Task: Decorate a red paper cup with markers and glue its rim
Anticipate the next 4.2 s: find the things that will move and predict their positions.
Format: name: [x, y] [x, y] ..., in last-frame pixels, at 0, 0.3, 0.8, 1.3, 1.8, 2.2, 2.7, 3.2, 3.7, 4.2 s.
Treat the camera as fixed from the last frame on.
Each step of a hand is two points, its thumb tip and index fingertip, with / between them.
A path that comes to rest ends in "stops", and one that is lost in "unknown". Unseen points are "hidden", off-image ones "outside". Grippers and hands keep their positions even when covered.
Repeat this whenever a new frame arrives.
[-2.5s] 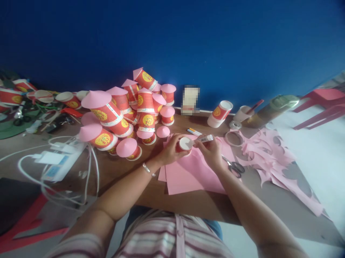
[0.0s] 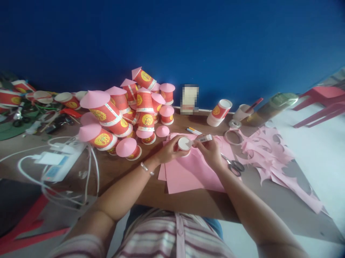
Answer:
glue tube: [204, 139] [204, 139] [204, 138] [204, 139] [204, 139] [203, 139] [202, 139] [203, 140] [203, 141] [201, 145]

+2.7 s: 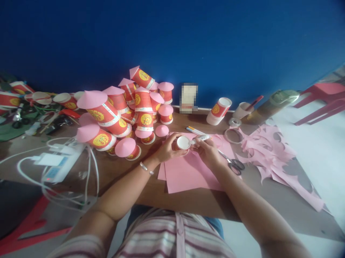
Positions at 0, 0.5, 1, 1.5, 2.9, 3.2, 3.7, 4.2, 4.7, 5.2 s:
left hand: [188, 152]/[185, 137] [187, 149]/[184, 135] [188, 150]/[184, 136] [188, 149]/[183, 135] [188, 150]/[186, 136] [188, 150]/[187, 136] [188, 151]/[187, 136] [187, 152]/[185, 137] [187, 152]/[188, 136] [187, 152]/[195, 143]
right hand: [196, 138]/[196, 142] [198, 138]/[197, 140] [194, 141]/[197, 141] [192, 145]/[194, 143] [194, 141]/[196, 140] stops

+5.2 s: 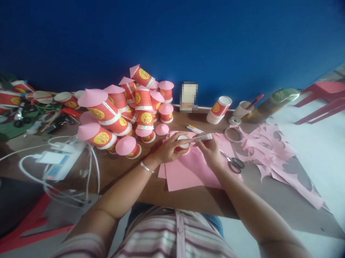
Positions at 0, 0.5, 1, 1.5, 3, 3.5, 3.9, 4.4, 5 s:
left hand: [187, 150]/[195, 141] [187, 151]/[191, 135] [188, 151]/[189, 136] [188, 151]/[188, 138] [188, 150]/[183, 136] [187, 149]/[182, 134] [187, 149]/[183, 134] [189, 152]/[180, 134] [188, 152]/[185, 138]

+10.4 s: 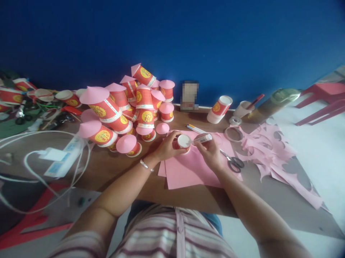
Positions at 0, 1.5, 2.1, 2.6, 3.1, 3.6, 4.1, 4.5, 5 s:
glue tube: [204, 139] hidden hidden [207, 125] [199, 127] [195, 127] [193, 128] [201, 126] [198, 128]
right hand: [193, 140]/[196, 141] [191, 113]/[195, 91] [194, 110]/[195, 91] [201, 126]/[207, 120] [190, 130]/[197, 122] [186, 130]/[193, 130] [185, 130]/[192, 130] [194, 126]/[199, 129] [188, 130]/[193, 130]

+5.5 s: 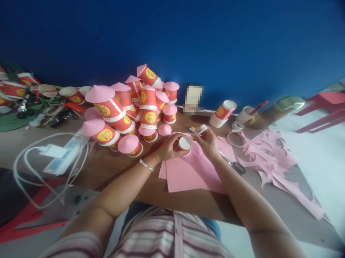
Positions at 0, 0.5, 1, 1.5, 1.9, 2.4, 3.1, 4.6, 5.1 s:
right hand: [191, 133]/[196, 133] [198, 129]/[201, 132] [197, 133]/[200, 129] [193, 135]/[196, 132] [193, 134]/[196, 132] [194, 134]/[196, 132] stops

